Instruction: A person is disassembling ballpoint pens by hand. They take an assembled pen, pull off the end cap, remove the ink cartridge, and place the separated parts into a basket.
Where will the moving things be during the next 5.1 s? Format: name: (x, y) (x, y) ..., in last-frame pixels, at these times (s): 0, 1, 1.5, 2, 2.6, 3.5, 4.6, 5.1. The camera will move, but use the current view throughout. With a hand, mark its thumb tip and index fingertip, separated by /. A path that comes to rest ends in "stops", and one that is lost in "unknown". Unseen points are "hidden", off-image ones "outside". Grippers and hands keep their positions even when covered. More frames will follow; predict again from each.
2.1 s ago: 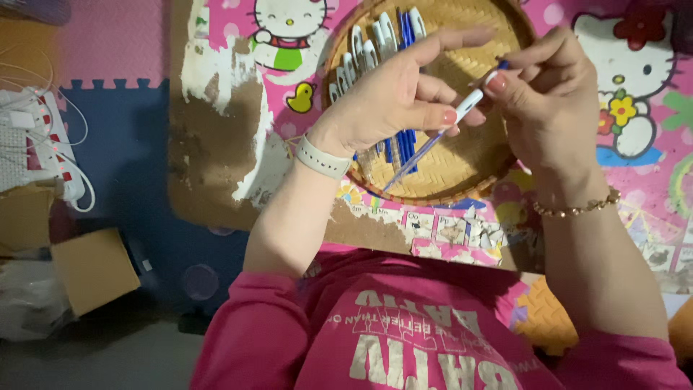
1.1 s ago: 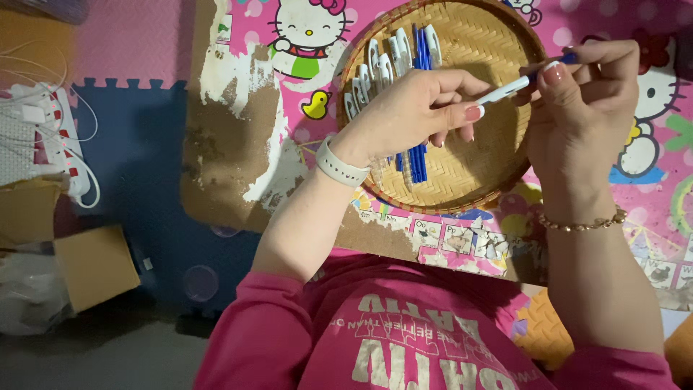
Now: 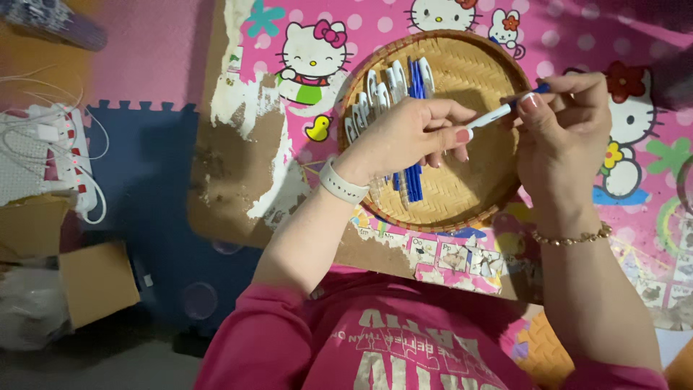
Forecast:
clear ballpoint pen with white clip and blue end: (472, 125) (475, 123) (478, 117) (480, 127) (483, 127) (478, 129) hidden (500, 117)
left hand: (470, 138)/(481, 123) (463, 133)/(474, 134) (465, 129)/(472, 138) (473, 140)/(487, 130) (478, 136)/(486, 135) (473, 135)/(474, 146) (148, 231)/(217, 106) (123, 21)/outside

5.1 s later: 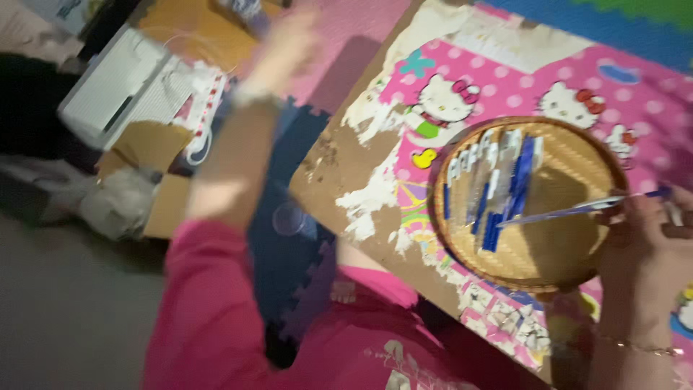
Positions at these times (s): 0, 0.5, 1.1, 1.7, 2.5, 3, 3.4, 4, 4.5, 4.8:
clear ballpoint pen with white clip and blue end: (579, 209) (585, 212) (585, 199) (575, 201) (573, 204) (570, 204) (566, 206) (571, 205) (574, 206) (578, 205)
left hand: (315, 36)/(323, 17) outside (582, 205)/(586, 211) (566, 205)/(590, 201) (563, 205)/(587, 208) (561, 209)/(581, 203) (562, 207)/(581, 208) (570, 207)/(582, 218) (575, 208)/(592, 218) (581, 205)/(575, 227)
right hand: (638, 196)/(663, 191) (644, 197)/(682, 199) (647, 200)/(661, 200) (646, 195)/(672, 200) (646, 197)/(667, 198) (637, 196)/(661, 202) (632, 196)/(655, 202) (631, 193)/(650, 199) (638, 198)/(658, 197) (637, 199)/(656, 196)

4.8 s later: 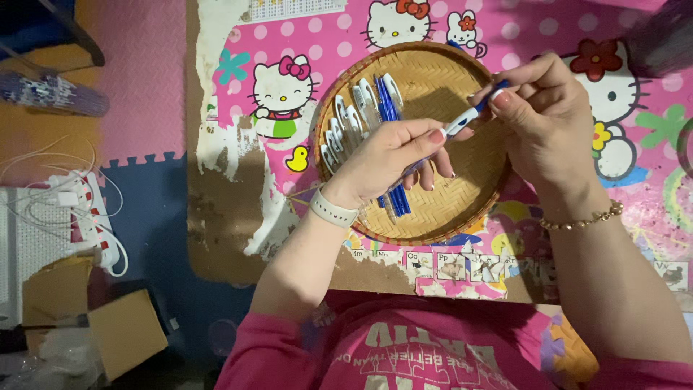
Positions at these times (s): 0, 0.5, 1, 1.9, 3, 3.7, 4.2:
clear ballpoint pen with white clip and blue end: (446, 131) (448, 133) (446, 131) (449, 132) (379, 85) (374, 86) (374, 80)
left hand: (445, 134)/(456, 155) (446, 138)/(469, 136) (443, 135)/(465, 135) (446, 138)/(465, 134) (379, 86)/(389, 64) (374, 84)/(386, 88) (373, 82)/(388, 68)
right hand: (494, 94)/(509, 80) (498, 95)/(511, 87) (494, 94)/(504, 83) (492, 93)/(500, 79) (447, 128)/(447, 122) (399, 162)/(419, 156) (406, 156)/(432, 161)

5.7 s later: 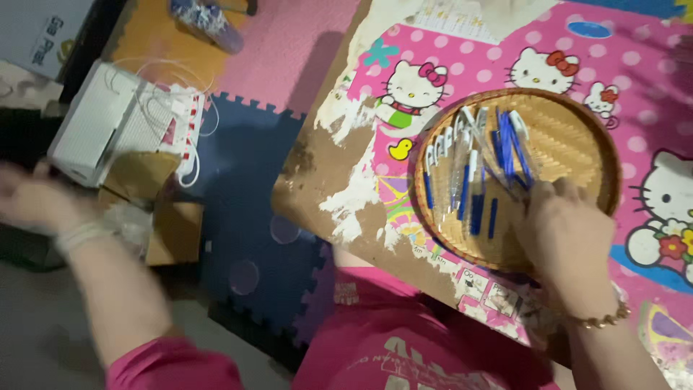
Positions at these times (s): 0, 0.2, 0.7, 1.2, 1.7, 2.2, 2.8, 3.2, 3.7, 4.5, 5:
clear ballpoint pen with white clip and blue end: hidden (113, 194) (286, 19) (366, 48) (519, 104) (548, 141) (557, 149) (558, 151) (556, 156) (557, 150) (521, 124)
thin blue ink cartridge: hidden hidden hidden hidden (590, 151) (590, 181) (614, 196) (605, 195) (598, 194) (615, 189) (561, 188)
left hand: (4, 175)/outside (106, 187)/(110, 168) outside/(283, 6) outside (519, 108)/(528, 97) (543, 140)/(557, 135) (556, 151)/(567, 153) (556, 156)/(566, 157) (553, 162)/(562, 158) (554, 155)/(563, 150) (518, 130)/(537, 129)
right hand: (503, 197)/(543, 209) (514, 200)/(539, 202) (524, 202)/(544, 198) (545, 198)/(542, 188) (617, 152)/(616, 147) (550, 164)/(555, 154) (588, 158)/(601, 164) (585, 154)/(589, 161) (582, 155)/(583, 159) (590, 149)/(601, 155) (530, 186)/(559, 136)

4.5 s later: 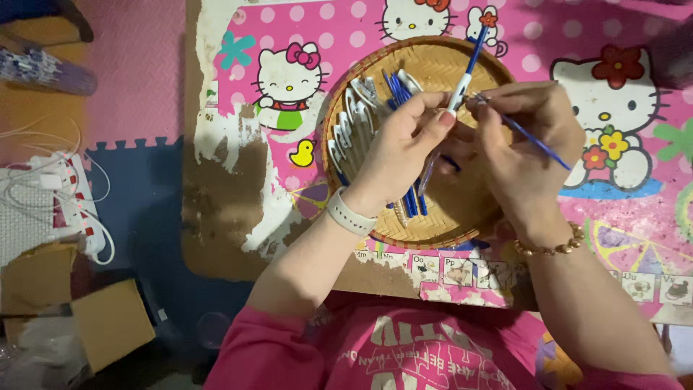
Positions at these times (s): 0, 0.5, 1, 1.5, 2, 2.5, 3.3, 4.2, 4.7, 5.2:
clear ballpoint pen with white clip and blue end: (453, 107) (408, 92) (427, 144) (428, 145) (428, 146) (431, 150) (429, 150) (374, 132) (418, 137) (419, 144)
thin blue ink cartridge: (521, 131) (472, 143) (433, 154) stops
left hand: (451, 116)/(460, 103) (406, 100)/(425, 92) (422, 155)/(438, 150) (422, 154)/(436, 152) (422, 153)/(435, 152) (425, 156)/(435, 153) (424, 158)/(443, 139) (374, 136)/(405, 105) (410, 148)/(430, 129) (415, 150)/(431, 138)
right hand: (483, 99)/(495, 104) (442, 152)/(452, 88) (477, 106)/(482, 106) (479, 105)/(490, 96) (479, 105)/(495, 95) (489, 101)/(511, 89) (484, 113)/(516, 98) (380, 75)/(404, 72) (459, 95)/(482, 91) (462, 99)/(475, 103)

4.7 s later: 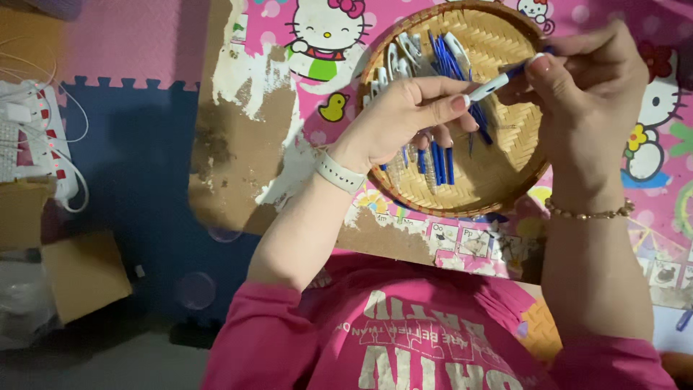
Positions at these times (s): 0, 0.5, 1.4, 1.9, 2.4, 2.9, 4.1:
clear ballpoint pen with white clip and blue end: (472, 97) (470, 105) (466, 112) (460, 119) (468, 116) (469, 117) (464, 115)
left hand: (463, 107)/(482, 93) (468, 110)/(480, 102) (465, 111)/(479, 106) (464, 113)/(475, 111) (467, 120)/(487, 101) stops
right hand: (530, 54)/(553, 54) (528, 62)/(535, 69) (517, 71)/(514, 77) (501, 82)/(498, 86) (524, 67)/(516, 72) (526, 70)/(521, 76) (514, 76)/(518, 69)

